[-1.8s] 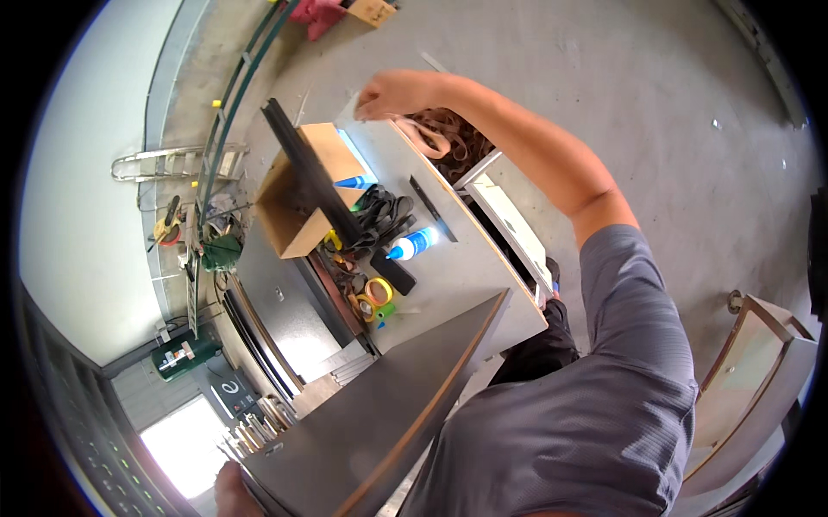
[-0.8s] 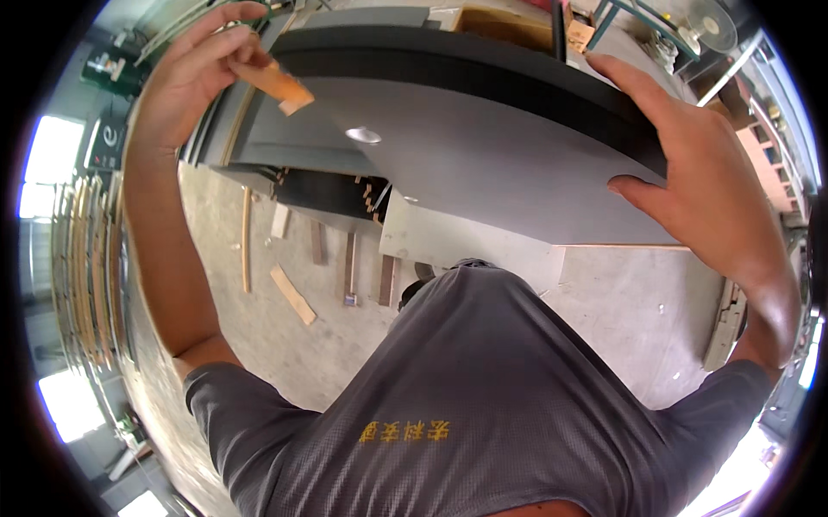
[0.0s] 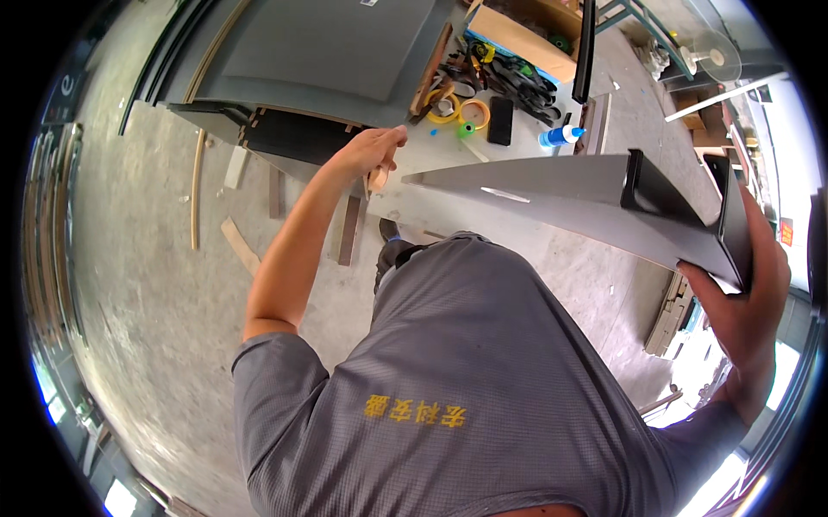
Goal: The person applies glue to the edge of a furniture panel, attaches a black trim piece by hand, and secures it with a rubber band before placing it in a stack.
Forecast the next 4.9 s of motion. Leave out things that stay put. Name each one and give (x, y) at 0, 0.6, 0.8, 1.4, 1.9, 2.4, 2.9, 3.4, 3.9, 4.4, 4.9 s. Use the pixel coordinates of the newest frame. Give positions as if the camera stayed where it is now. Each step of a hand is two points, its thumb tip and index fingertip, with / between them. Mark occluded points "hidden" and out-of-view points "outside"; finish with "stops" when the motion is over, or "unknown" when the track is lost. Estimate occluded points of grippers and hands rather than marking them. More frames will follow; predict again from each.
grey furniture panel with black trim: (595, 207) (607, 205) (572, 171) (580, 161) (620, 211) (601, 174) (597, 169) (591, 148) (654, 183) (667, 213) (688, 237)
wide tan rubber band: (376, 180) (415, 181) (410, 167) (461, 104) (718, 159) (527, 110) (579, 78) (592, 67) (450, 74) (444, 95) hidden
right hand: (693, 269)/(722, 179) (688, 273)/(719, 186) (669, 243)/(680, 143) (658, 193)/(670, 98) (654, 211)/(671, 123) (655, 189)/(678, 120) (664, 163)/(697, 147) (660, 154)/(687, 128) (730, 248)/(743, 249) (719, 248)/(737, 248) (720, 257)/(734, 251)

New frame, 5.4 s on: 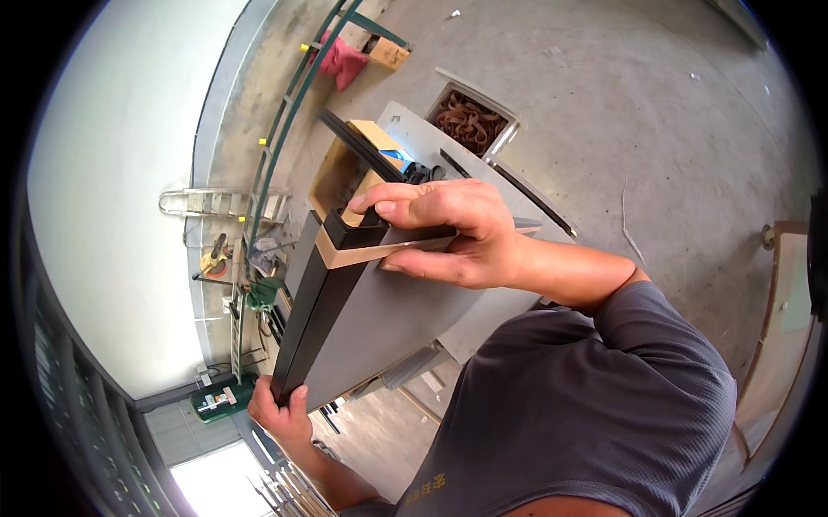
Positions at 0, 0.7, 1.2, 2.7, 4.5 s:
grey furniture panel with black trim: (369, 317) (372, 320) (371, 331) (393, 310) (360, 334)
wide tan rubber band: hidden (326, 407) (337, 396) (336, 394) (301, 414)
left hand: (306, 384)/(278, 381) (268, 443)/(258, 423) (292, 420)/(279, 408) (260, 440)/(243, 437) (292, 411)/(286, 411)
right hand: (394, 266)/(386, 215) (421, 199)/(390, 176) (425, 176)/(403, 167) (474, 161)/(470, 118) (510, 60)/(473, 23)

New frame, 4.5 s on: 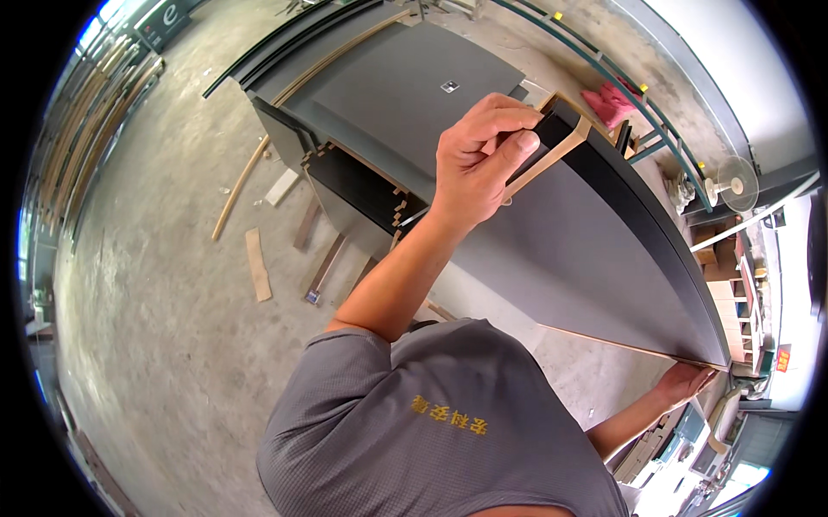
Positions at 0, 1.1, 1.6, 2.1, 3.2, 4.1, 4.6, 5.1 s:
grey furniture panel with black trim: (595, 252) (594, 254) (601, 262) (583, 210) (262, 269) (287, 220) (315, 237) (321, 247)
wide tan rubber band: (541, 168) (542, 163) (539, 165) (441, 156) (254, 322) (294, 250) (345, 279) (365, 277)
left hand: (535, 141)/(539, 129) (527, 149)/(524, 124) (542, 193)/(528, 135) (460, 210)/(434, 180) (227, 286)/(224, 287) (268, 230)/(262, 228) (337, 274)/(333, 280) (366, 283)/(365, 284)
right hand: (712, 371)/(722, 355) (710, 374)/(712, 365) (706, 376)/(711, 369) (725, 323)/(733, 310) (476, 297)/(499, 278) (491, 324)/(518, 313) (493, 331)/(515, 317) (515, 344)/(533, 331)

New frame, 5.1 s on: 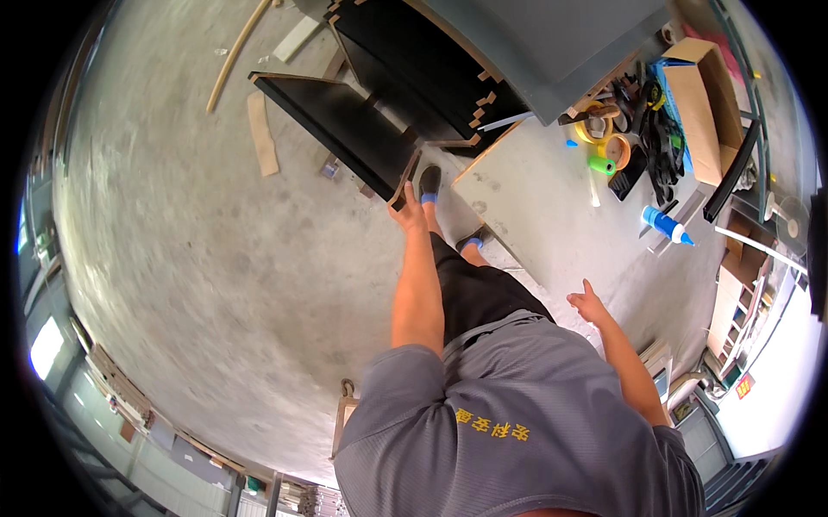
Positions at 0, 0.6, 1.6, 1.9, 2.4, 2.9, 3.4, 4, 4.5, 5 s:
grey furniture panel with black trim: (347, 129) (363, 125) (357, 96) (364, 81) (380, 76) (392, 82) (387, 87) stops
wide tan rubber band: (406, 174) (427, 173) (420, 149) (432, 138) (439, 135) (464, 148) (461, 148) (462, 147) (462, 152) (469, 159)
left hand: (407, 184)/(405, 183) (431, 182)/(417, 176) (403, 155)/(385, 139) (386, 93)/(384, 98) (400, 88)/(397, 87) (419, 104)/(419, 106) (407, 106)/(412, 114) (441, 140)/(449, 153) (432, 129)/(465, 153) (309, 35)/(309, 40)
right hand: (567, 297)/(585, 281) (573, 302)/(589, 287) (552, 313)/(567, 301) (553, 308)/(568, 296) (540, 313)/(553, 303) (536, 312)/(550, 301) (537, 313)/(550, 304) (534, 309)/(546, 301) (533, 301)/(547, 293) (530, 274)/(532, 265)

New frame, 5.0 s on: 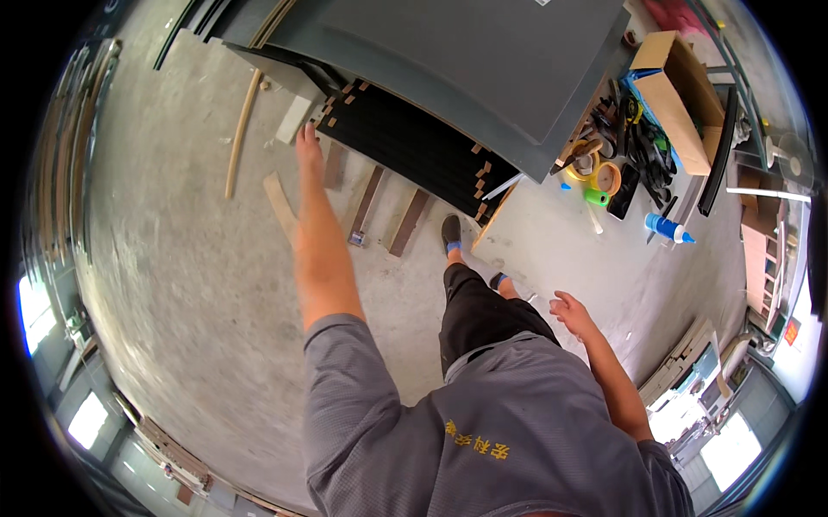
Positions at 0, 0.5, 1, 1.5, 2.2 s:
grey furniture panel with black trim: (395, 168) (395, 171) (396, 177) (382, 194) (381, 198)
wide tan rubber band: (480, 213) (476, 216) (472, 223) (450, 226) (450, 229)
left hand: (310, 131)/(310, 132) (310, 127)/(311, 131) (306, 134)/(302, 134) (281, 154)/(280, 153) (288, 149)/(276, 155)
right hand: (553, 306)/(554, 295) (534, 270)/(532, 260) (457, 241)/(475, 233) (445, 250)/(453, 243) (438, 240)/(448, 243)

